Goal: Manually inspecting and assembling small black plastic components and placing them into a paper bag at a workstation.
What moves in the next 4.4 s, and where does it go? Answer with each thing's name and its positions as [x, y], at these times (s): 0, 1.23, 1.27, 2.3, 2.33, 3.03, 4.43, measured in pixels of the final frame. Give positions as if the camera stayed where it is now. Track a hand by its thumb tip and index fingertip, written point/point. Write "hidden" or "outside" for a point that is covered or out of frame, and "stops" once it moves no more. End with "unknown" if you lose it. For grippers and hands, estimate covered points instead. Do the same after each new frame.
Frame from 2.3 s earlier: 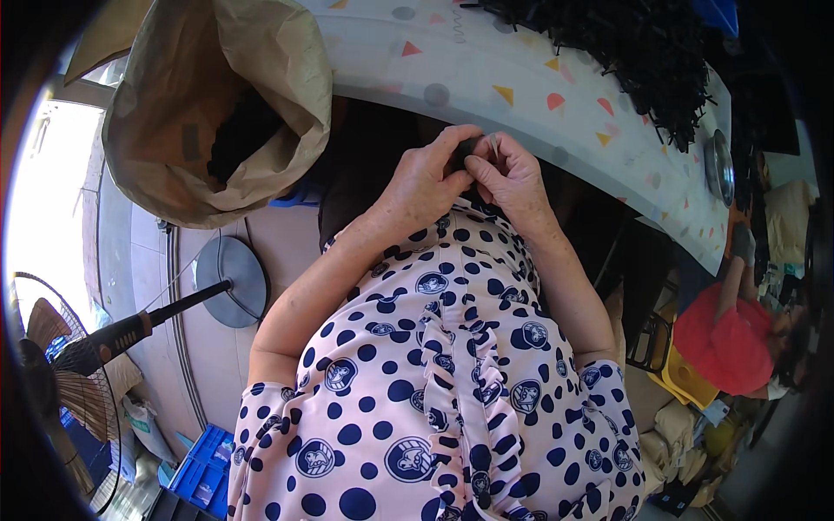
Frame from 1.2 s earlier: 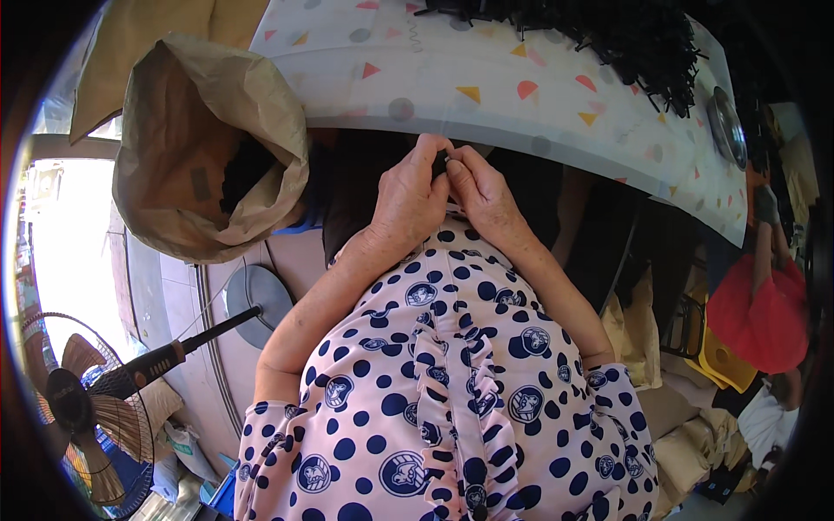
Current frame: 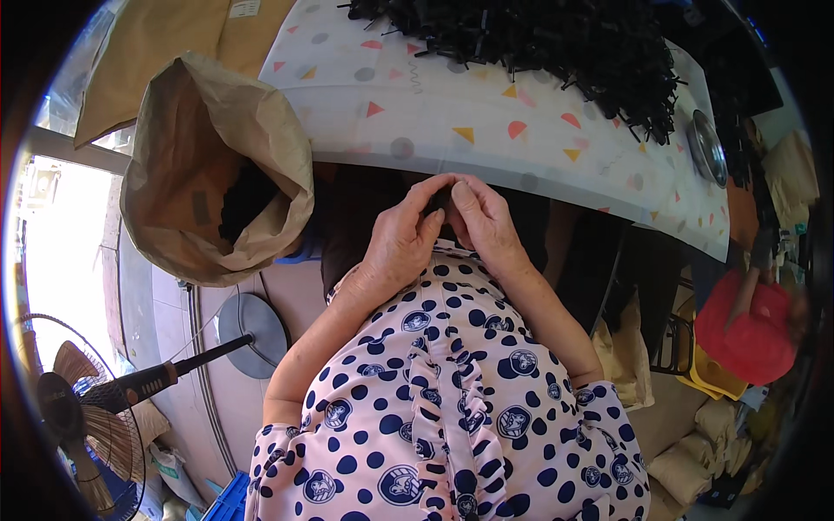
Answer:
small black plastic part: hidden [588, 93] [584, 93] [438, 206] [437, 208] [440, 192] [436, 198]
left hand: [434, 211]/[445, 176] [221, 185]/[218, 158] [222, 186]/[218, 160] [412, 184]/[441, 187] [412, 187]/[440, 189] [437, 207]/[437, 176] [427, 199]/[433, 172]
right hand: [455, 187]/[437, 184] [584, 97]/[595, 89] [582, 97]/[593, 89] [464, 207]/[455, 189] [465, 209]/[455, 190] [462, 196]/[439, 181] [459, 193]/[454, 188]

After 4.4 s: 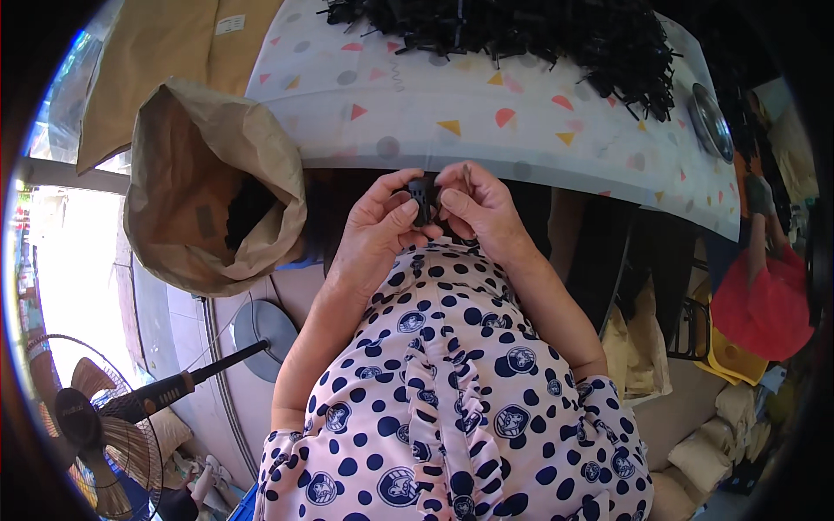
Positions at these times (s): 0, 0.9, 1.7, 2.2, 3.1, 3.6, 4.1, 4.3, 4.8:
small black plastic part: [422, 199] [418, 208] [219, 189] hidden hidden hidden hidden hidden hidden
small black plastic part: hidden hidden hidden [502, 81] [434, 175] [428, 178] [421, 174] [381, 156] [402, 163]
left hand: [412, 201]/[418, 173] [428, 220]/[423, 200] [228, 188]/[216, 170] [393, 178]/[382, 135] [440, 193]/[438, 162] [437, 192]/[434, 169] [424, 181]/[421, 160] [392, 158]/[391, 142] [396, 160]/[403, 133]
right hand: [445, 192]/[441, 187] [434, 211]/[426, 217] [553, 86]/[551, 71] [515, 101]/[511, 96] [448, 177]/[446, 180] [445, 181]/[438, 181] [435, 179]/[429, 171] [443, 172]/[435, 162] [451, 180]/[445, 164]

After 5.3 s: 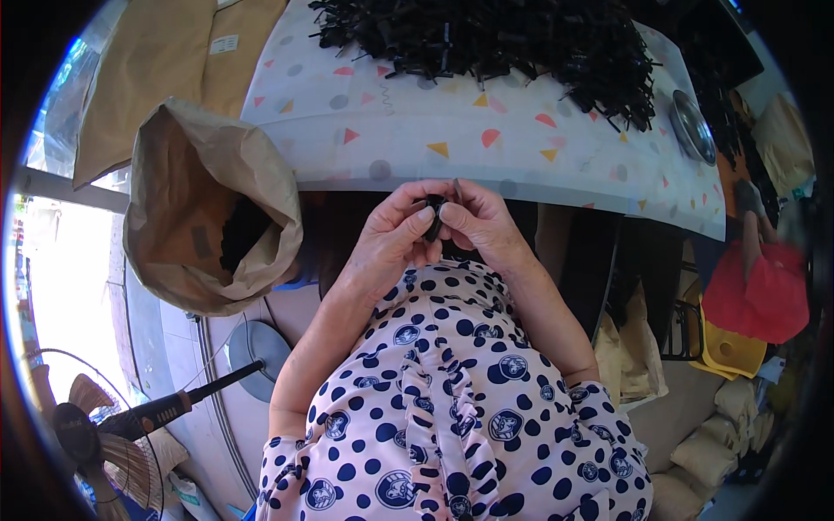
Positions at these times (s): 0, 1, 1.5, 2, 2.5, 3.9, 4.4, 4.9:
small black plastic part: [433, 215] [420, 206] [412, 209] [279, 175] hidden hidden hidden hidden
small black plastic part: hidden hidden hidden hidden [518, 83] [418, 213] [412, 207] [411, 209]
left hand: [427, 212]/[440, 191] [416, 220]/[422, 187] [409, 219]/[417, 189] [288, 188]/[285, 162] [272, 191]/[265, 166] [427, 226]/[422, 206] [419, 213]/[414, 193] [398, 205]/[409, 178]
right hand: [442, 205]/[430, 197] [435, 208]/[415, 195] [418, 209]/[403, 196] [472, 129]/[468, 111] [525, 99]/[527, 96] [432, 216]/[426, 218] [429, 205]/[421, 207] [433, 196]/[424, 194]

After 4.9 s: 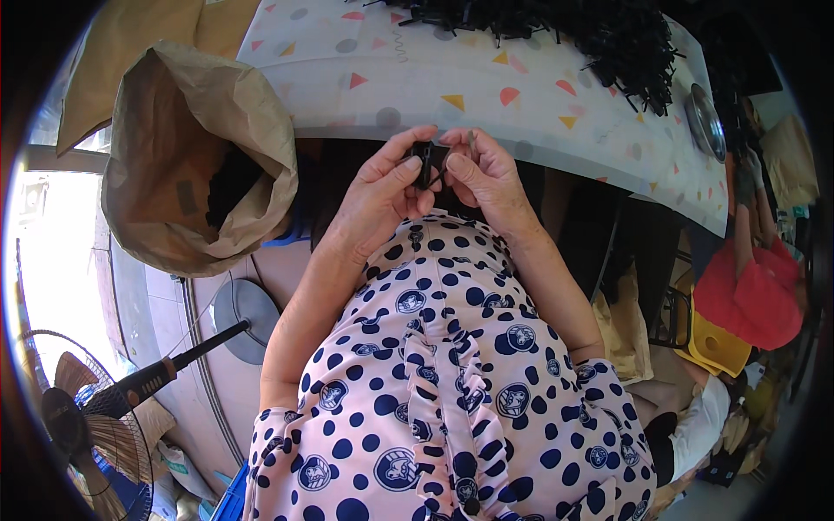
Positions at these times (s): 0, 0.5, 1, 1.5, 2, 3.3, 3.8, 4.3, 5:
small black plastic part: [426, 162] [431, 177] [424, 156] [388, 118] hidden hidden hidden hidden hidden
small black plastic part: hidden hidden hidden hidden hidden [460, 92] [465, 103] [410, 88] [444, 126]
small thin metal pick: [473, 146] [459, 158] [481, 91] [497, 41] [509, 6] hidden hidden [480, 107] [479, 110]
left hand: [413, 156]/[426, 129] [433, 192]/[445, 153] [422, 175]/[425, 141] [377, 135]/[385, 101] [219, 160]/[216, 125] [457, 106]/[464, 69] [450, 119]/[463, 80] [409, 87]/[410, 61] [440, 134]/[445, 99]
right hand: [453, 150]/[442, 146] [437, 168]/[427, 161] [433, 161]/[415, 153] [399, 114]/[383, 109] [500, 7]/[505, 8] [478, 95]/[459, 89] [466, 105]/[446, 101] [457, 112]/[449, 103] [454, 125]/[451, 127]

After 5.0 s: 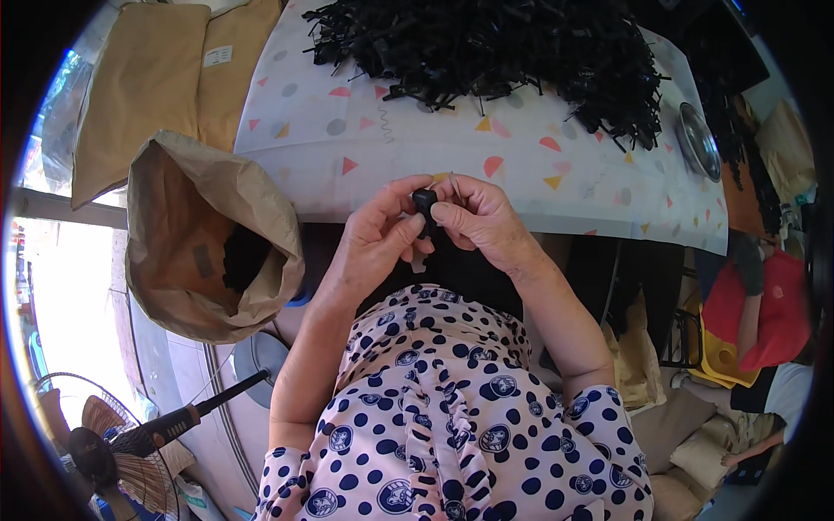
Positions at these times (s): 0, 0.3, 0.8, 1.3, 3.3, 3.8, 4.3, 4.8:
small black plastic part: [425, 208] [410, 210] [396, 219] [228, 228] hidden hidden hidden hidden
small black plastic part: hidden hidden hidden hidden [409, 242] [381, 219] [428, 252] [415, 230]
small thin metal pick: [456, 189] hidden hidden hidden hidden [450, 216] [451, 221] hidden
left hand: [421, 218]/[425, 180] [420, 228]/[414, 196] [402, 230]/[399, 209] [246, 218]/[236, 209] [415, 254]/[409, 231] [377, 214]/[381, 187] [423, 255]/[438, 223] [413, 246]/[416, 213]
right hand: [434, 207]/[432, 208] [431, 213]/[428, 222] [411, 220]/[411, 225] [499, 108]/[502, 100] [418, 246]/[415, 244] [428, 225]/[420, 223] [435, 241]/[423, 230] [428, 233]/[410, 218]

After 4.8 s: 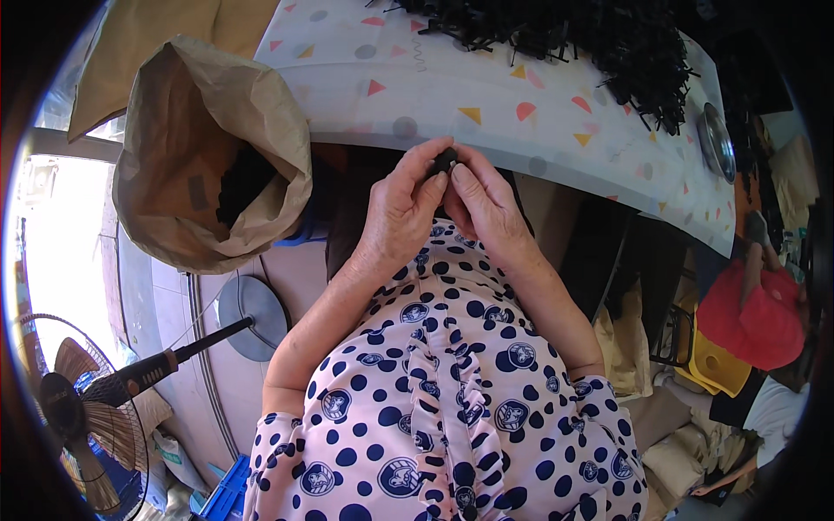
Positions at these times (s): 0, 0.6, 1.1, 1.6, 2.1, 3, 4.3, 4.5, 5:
small black plastic part: [443, 162] [426, 152] hidden hidden hidden hidden hidden hidden hidden
small black plastic part: hidden hidden [535, 58] [470, 171] [452, 189] [439, 182] [456, 183] [456, 184] [443, 169]
left hand: [438, 179]/[446, 145] [412, 166]/[428, 132] [206, 168]/[198, 143] [443, 152]/[468, 145] [458, 201]/[466, 166] [436, 196]/[439, 167] [460, 198]/[467, 159] [451, 199]/[465, 162] [438, 185]/[446, 150]
right hand: [459, 164]/[438, 150] [433, 145]/[417, 131] [542, 70]/[547, 53] [495, 167]/[484, 144] [484, 200]/[483, 168] [450, 184]/[442, 182] [468, 177]/[459, 164] [468, 175]/[459, 163] [460, 166]/[439, 151]

